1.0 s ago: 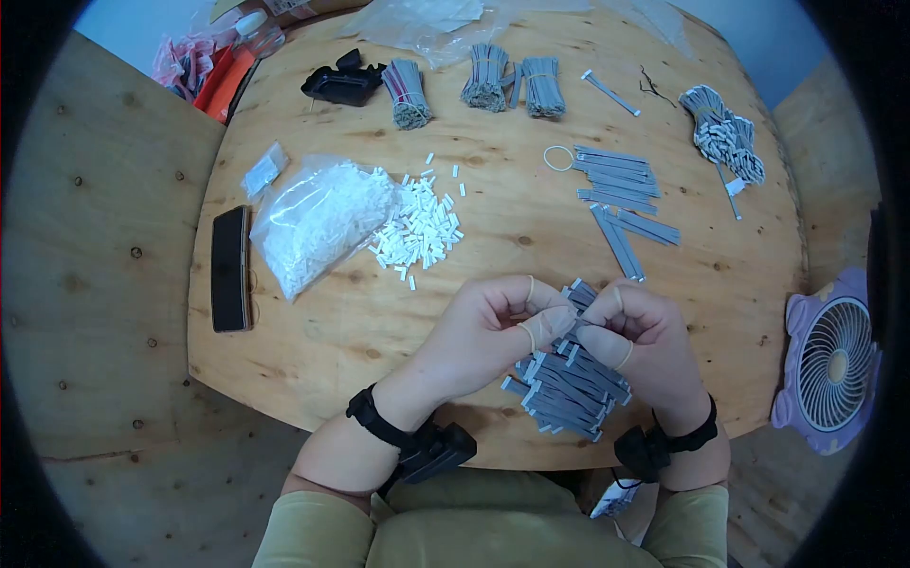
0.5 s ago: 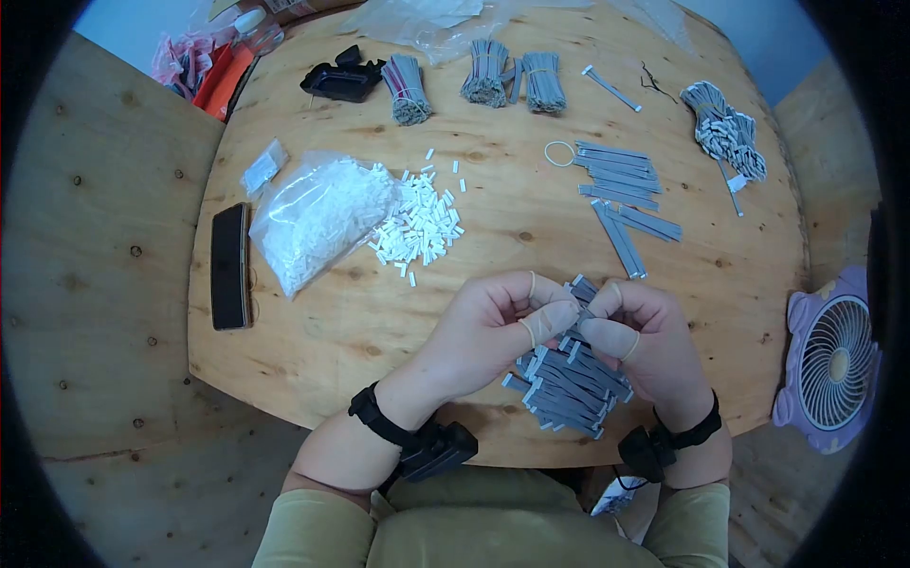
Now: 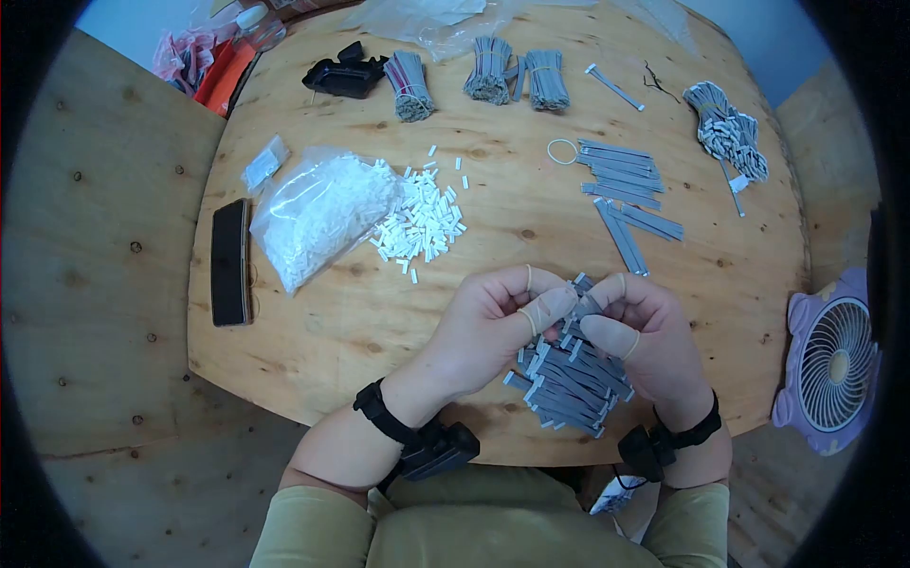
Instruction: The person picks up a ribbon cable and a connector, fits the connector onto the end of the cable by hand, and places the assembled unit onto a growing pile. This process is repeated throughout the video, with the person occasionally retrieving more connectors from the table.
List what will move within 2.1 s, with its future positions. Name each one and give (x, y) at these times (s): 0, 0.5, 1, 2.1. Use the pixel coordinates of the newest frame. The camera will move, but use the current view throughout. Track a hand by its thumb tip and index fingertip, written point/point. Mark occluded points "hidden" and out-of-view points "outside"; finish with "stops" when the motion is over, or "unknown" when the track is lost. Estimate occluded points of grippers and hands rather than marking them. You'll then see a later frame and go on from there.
gray ribbon cable: (586, 307) (587, 315) (589, 319) (590, 329)
small white connector: (574, 293) (577, 303) (581, 313) (583, 321)
left hand: (564, 301)/(575, 303) (561, 304)/(574, 294) (565, 315)/(585, 301) (568, 327)/(581, 306)
right hand: (592, 325)/(593, 318) (600, 324)/(603, 323) (599, 332)/(602, 328) (605, 337)/(606, 335)

